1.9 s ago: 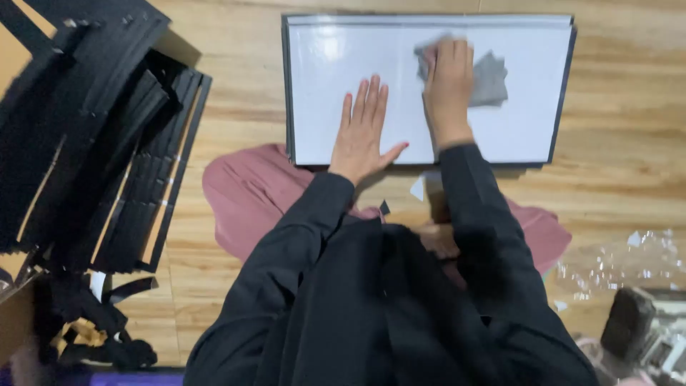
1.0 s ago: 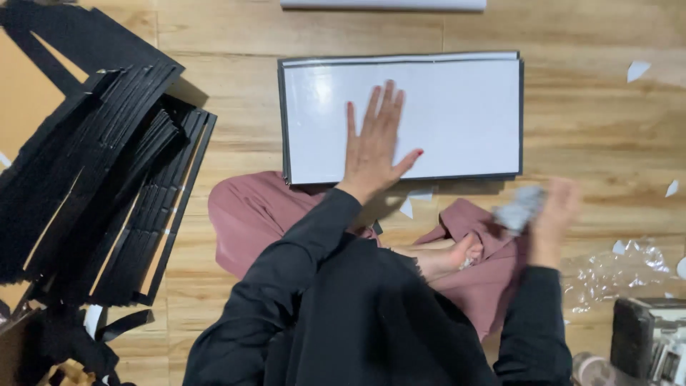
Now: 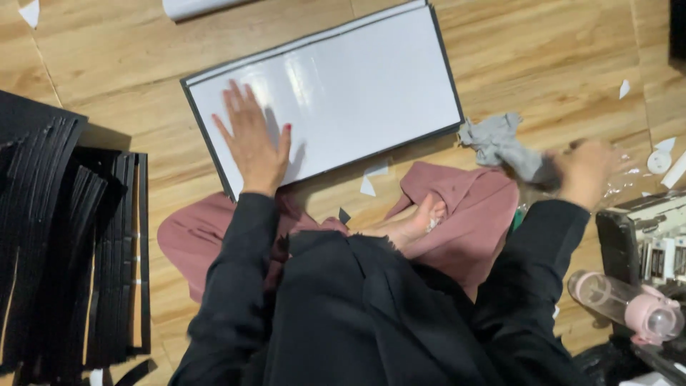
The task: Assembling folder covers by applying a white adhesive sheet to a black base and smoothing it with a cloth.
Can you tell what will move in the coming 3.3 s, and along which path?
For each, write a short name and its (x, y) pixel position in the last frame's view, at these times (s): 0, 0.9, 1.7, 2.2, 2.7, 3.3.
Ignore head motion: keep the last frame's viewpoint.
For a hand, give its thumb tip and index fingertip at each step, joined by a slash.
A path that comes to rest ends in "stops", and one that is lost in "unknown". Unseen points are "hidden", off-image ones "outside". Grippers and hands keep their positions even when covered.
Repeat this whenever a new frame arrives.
black-edged cardboard folder cover: hidden hidden outside (165, 212) (216, 198) (294, 76)
left hand: (288, 123)/(244, 87) (252, 119)/(213, 90) outside (225, 237)/(188, 224) (115, 245)/(100, 250) (137, 162)/(128, 169)
right hand: (546, 153)/(569, 148) (416, 66)/(440, 33) (413, 113)/(430, 90) (286, 163)/(284, 143) (317, 165)/(339, 126) (483, 3)/outside

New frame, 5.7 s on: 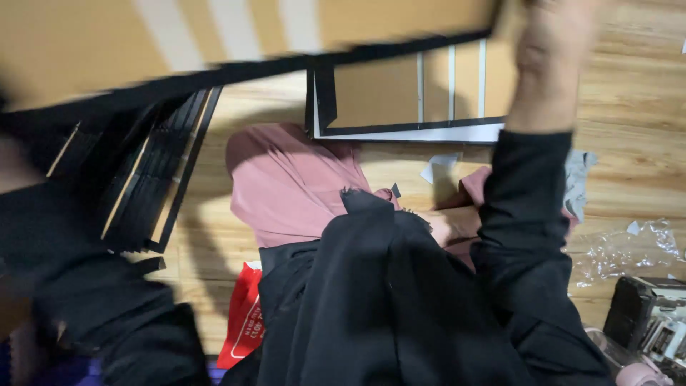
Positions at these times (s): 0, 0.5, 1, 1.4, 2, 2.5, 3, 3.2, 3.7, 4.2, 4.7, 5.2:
black-edged cardboard folder cover: (236, 32) (454, 62) (448, 64) (451, 63) stops
white adhesive sheet: hidden hidden hidden hidden outside outside (425, 63) (423, 61) (446, 75) stops
left hand: (8, 48)/(29, 6) (184, 82)/(170, 65) (360, 62)/(314, 21) (392, 6)/outside outside outside (306, 58)/(299, 52) (294, 44)/(295, 49) (325, 36)/(317, 51) (333, 35)/(319, 52) (331, 42)/(315, 58) (329, 35)/(314, 53)

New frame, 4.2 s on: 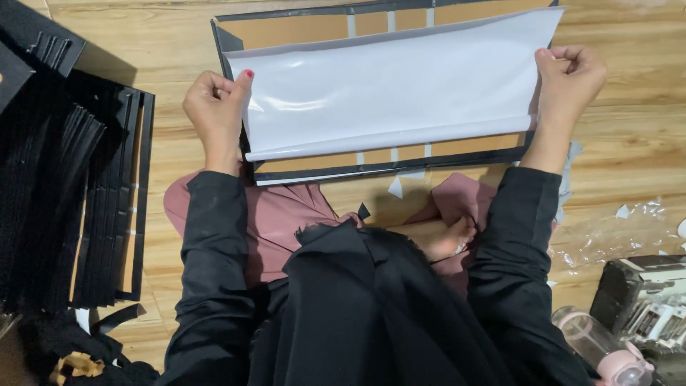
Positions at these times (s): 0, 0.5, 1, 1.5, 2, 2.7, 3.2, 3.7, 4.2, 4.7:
white adhesive sheet: (391, 91) (399, 92) (396, 91) (393, 92) (393, 86) (392, 72) (392, 71) (388, 72) (388, 72) (397, 71)
left hand: (246, 72)/(232, 97) (248, 76)/(232, 101) (242, 72)/(228, 99) (245, 73)/(218, 73) (243, 37)/(232, 44) (243, 20)/(224, 36) (239, 18)/(223, 34) (240, 21)/(219, 34) (228, 18)/(207, 34) (377, 140)/(349, 87)
right hand: (541, 49)/(549, 55) (544, 51)/(556, 55) (544, 53)/(550, 57) (547, 57)/(550, 55) (534, 23)/(553, 15) (539, 6)/(559, 18) (536, 9)/(564, 18) (536, 11)/(557, 12) (539, 6)/(557, 21) (435, 109)/(445, 58)

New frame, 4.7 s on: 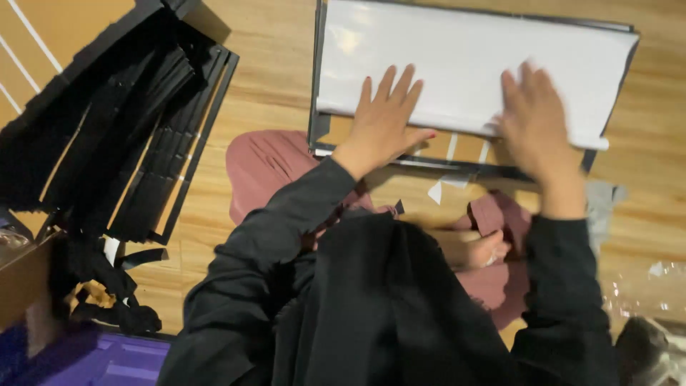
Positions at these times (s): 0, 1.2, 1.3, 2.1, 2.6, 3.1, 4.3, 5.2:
white adhesive sheet: (467, 73) (453, 115) (456, 102) (454, 129) (453, 128) (453, 129) (453, 133) (469, 103)
left hand: (436, 130)/(419, 79) (412, 95)/(393, 55) (389, 99)/(366, 61) (387, 152)/(381, 153) (383, 151)/(381, 153) (386, 154)/(381, 154) (387, 159)/(378, 160) (418, 111)/(422, 94)

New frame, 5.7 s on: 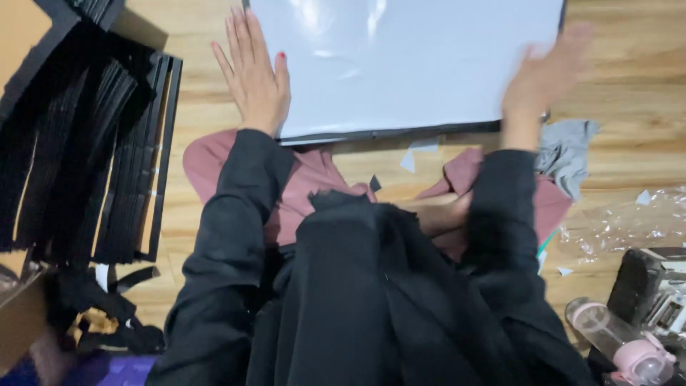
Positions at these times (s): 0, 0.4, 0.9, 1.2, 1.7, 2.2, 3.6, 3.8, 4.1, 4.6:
grey cloth: (566, 153) (566, 153) (566, 153) (566, 153) (554, 146) (382, 40) (413, 96) (536, 88) (340, 94) (371, 42)
left hand: (282, 54)/(251, 17) (400, 82)/(383, 36) (327, 92)/(275, 62) (380, 32)/outside (406, 67)/(389, 15) (277, 43)/(258, 7) (316, 65)/(291, 18) (318, 62)/(289, 19) (296, 62)/(287, 27) (300, 53)/(281, 9)

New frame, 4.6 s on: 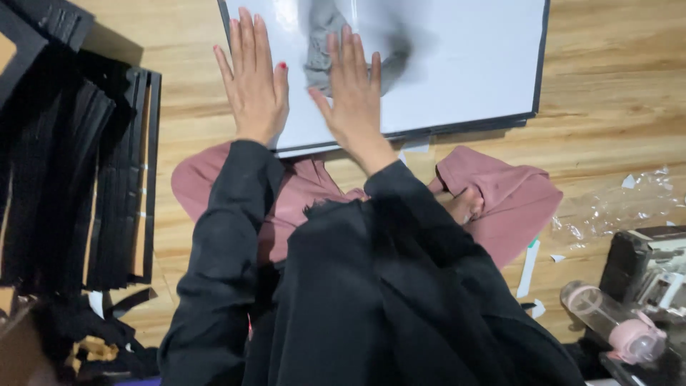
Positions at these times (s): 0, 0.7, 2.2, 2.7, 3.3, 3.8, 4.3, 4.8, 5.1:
grey cloth: (354, 48) (609, 27) (406, 90) (460, 83) (267, 41) (339, 125) (568, 44) (536, 13) (543, 35)
left hand: (282, 65)/(259, 21) (281, 67)/(254, 22) (287, 69)/(262, 24) (287, 69)/(259, 22) (190, 87)/(187, 37) (278, 71)/(245, 24) (290, 68)/(255, 22) stops
right hand: (327, 83)/(355, 38) (634, 19)/(650, 5) (400, 124)/(420, 124) (447, 106)/(475, 71) (254, 64)/(256, 29) (348, 142)/(354, 100) (513, 3)/outside (514, 25)/(536, 2) (514, 60)/(535, 37)

